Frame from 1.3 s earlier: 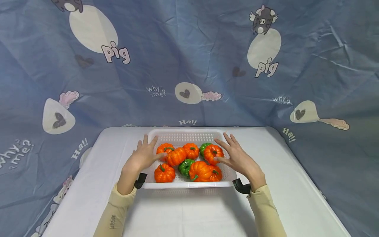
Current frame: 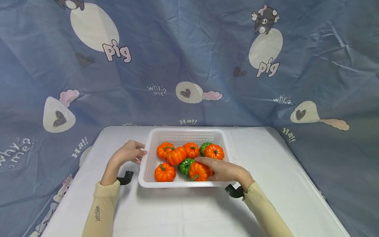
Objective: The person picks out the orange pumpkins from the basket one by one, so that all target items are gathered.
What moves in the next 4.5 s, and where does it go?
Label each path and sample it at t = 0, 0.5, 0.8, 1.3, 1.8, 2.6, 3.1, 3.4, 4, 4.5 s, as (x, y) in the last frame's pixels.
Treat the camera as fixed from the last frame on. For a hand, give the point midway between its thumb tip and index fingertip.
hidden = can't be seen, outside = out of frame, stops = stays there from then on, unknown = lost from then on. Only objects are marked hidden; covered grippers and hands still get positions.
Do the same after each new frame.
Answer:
orange pumpkin: (200, 171) (200, 171) (203, 168) (212, 153) (233, 135) (243, 136) (242, 142) (240, 144) stops
right hand: (197, 170) (198, 169) (200, 166) (210, 151) (232, 135) (242, 136) (241, 142) (240, 144) unknown

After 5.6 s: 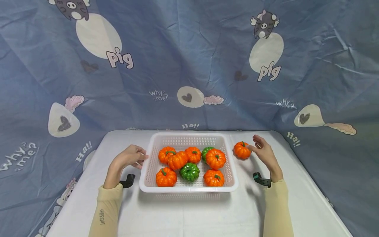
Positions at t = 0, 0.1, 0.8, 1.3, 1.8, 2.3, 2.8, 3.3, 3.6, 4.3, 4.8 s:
orange pumpkin: (216, 159) (216, 159) (216, 159) (216, 159) (216, 159) (215, 159) (214, 159) (214, 160) (214, 160) (216, 156) (223, 151)
right hand: (246, 141) (246, 140) (229, 141) (215, 147) (212, 152) (212, 156) (212, 158) (211, 158) (211, 159) (212, 155) (220, 149)

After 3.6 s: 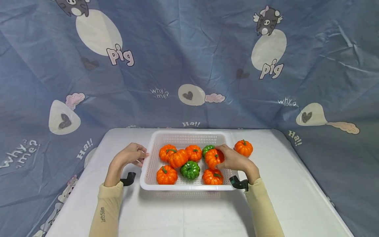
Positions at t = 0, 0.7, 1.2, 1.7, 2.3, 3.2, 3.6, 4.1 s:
orange pumpkin: (215, 159) (217, 155) (224, 149) (238, 144) (258, 140) (266, 149) (263, 153) (261, 153)
right hand: (211, 157) (213, 153) (221, 148) (235, 142) (255, 139) (264, 146) (261, 150) (259, 151)

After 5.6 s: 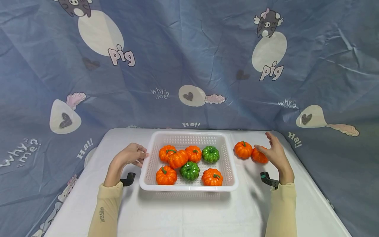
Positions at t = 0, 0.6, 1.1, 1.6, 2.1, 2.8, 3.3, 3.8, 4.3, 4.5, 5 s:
orange pumpkin: (212, 178) (212, 178) (212, 178) (212, 178) (212, 178) (212, 178) (212, 178) (211, 178) (208, 177) (207, 176) (208, 170)
right hand: (257, 139) (238, 140) (222, 145) (211, 151) (208, 156) (205, 169) (207, 175) (209, 179) (207, 176) (205, 174) (207, 167)

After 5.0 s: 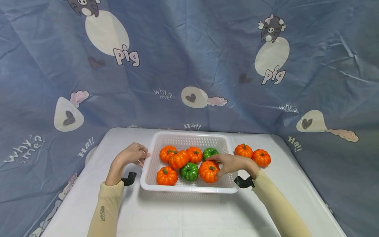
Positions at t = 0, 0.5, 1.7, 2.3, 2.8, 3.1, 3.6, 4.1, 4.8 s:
orange pumpkin: (209, 171) (214, 163) (243, 146) (273, 146) (282, 153) (281, 158) (280, 160) stops
right hand: (207, 168) (213, 160) (241, 145) (273, 145) (283, 154) (281, 159) (280, 161) (283, 159) (271, 146)

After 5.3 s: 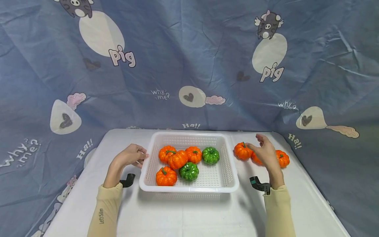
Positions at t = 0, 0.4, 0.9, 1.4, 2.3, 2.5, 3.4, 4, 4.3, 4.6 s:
orange pumpkin: (178, 160) (178, 160) (178, 160) (178, 160) (178, 160) (177, 160) (179, 162) (193, 157) (205, 157) (217, 156)
right hand: (248, 139) (232, 141) (214, 148) (196, 150) (176, 154) (174, 156) (176, 159) (191, 154) (203, 154) (216, 154)

